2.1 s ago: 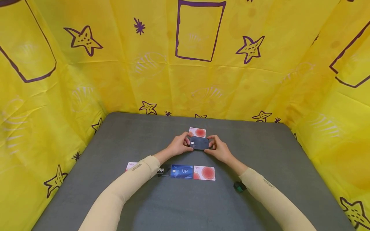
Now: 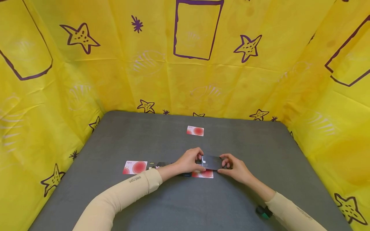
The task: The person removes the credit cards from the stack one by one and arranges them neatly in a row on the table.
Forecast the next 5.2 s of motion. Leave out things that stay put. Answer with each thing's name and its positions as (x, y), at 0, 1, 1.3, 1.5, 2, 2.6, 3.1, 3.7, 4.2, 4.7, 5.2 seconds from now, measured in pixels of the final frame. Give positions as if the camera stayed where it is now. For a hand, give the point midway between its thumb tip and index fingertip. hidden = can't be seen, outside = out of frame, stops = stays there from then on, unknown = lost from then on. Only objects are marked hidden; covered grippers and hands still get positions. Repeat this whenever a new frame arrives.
black credit card: (212, 162) (224, 169) stops
left hand: (202, 164) (214, 171) (215, 172) (215, 172) (215, 173) (215, 173) (214, 172) (209, 166) (201, 162) (193, 156) (188, 150)
right hand: (218, 166) (230, 172) (231, 172) (231, 173) (231, 173) (231, 173) (230, 170) (224, 168) (215, 164) (207, 158) (201, 152)

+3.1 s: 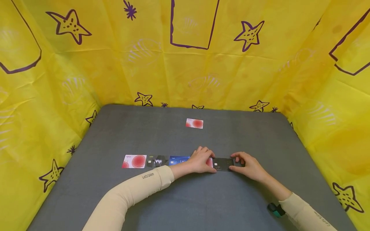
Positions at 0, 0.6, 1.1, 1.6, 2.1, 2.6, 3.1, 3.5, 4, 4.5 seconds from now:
left hand: (213, 166) (208, 160) (201, 156) (192, 150) (187, 144) (183, 137) (182, 131) (183, 128) (184, 125) (185, 124)
right hand: (229, 164) (223, 161) (214, 158) (206, 152) (201, 146) (198, 140) (198, 135) (199, 130) (200, 126) (199, 126)

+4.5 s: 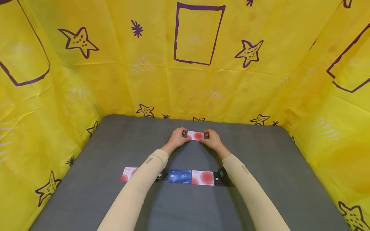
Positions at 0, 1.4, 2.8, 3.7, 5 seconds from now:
pink and red credit card: (195, 135) (195, 136) (194, 137) (193, 144) (192, 153)
left hand: (186, 136) (187, 135) (185, 137) (184, 144) (183, 153)
right hand: (200, 137) (200, 137) (200, 139) (198, 145) (198, 154)

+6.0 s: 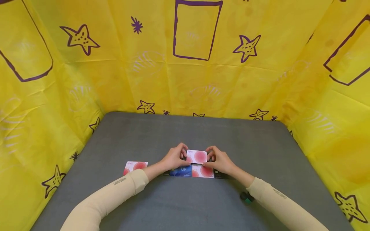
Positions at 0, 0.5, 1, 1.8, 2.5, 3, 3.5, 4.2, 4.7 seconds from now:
pink and red credit card: (197, 157) (203, 161) (212, 165) (230, 168) (241, 170) (245, 171) stops
left hand: (187, 158) (193, 162) (202, 167) (220, 169) (231, 172) (235, 174) stops
right hand: (203, 159) (210, 164) (218, 168) (237, 171) (248, 173) (253, 174) (256, 175) (256, 175) (254, 171)

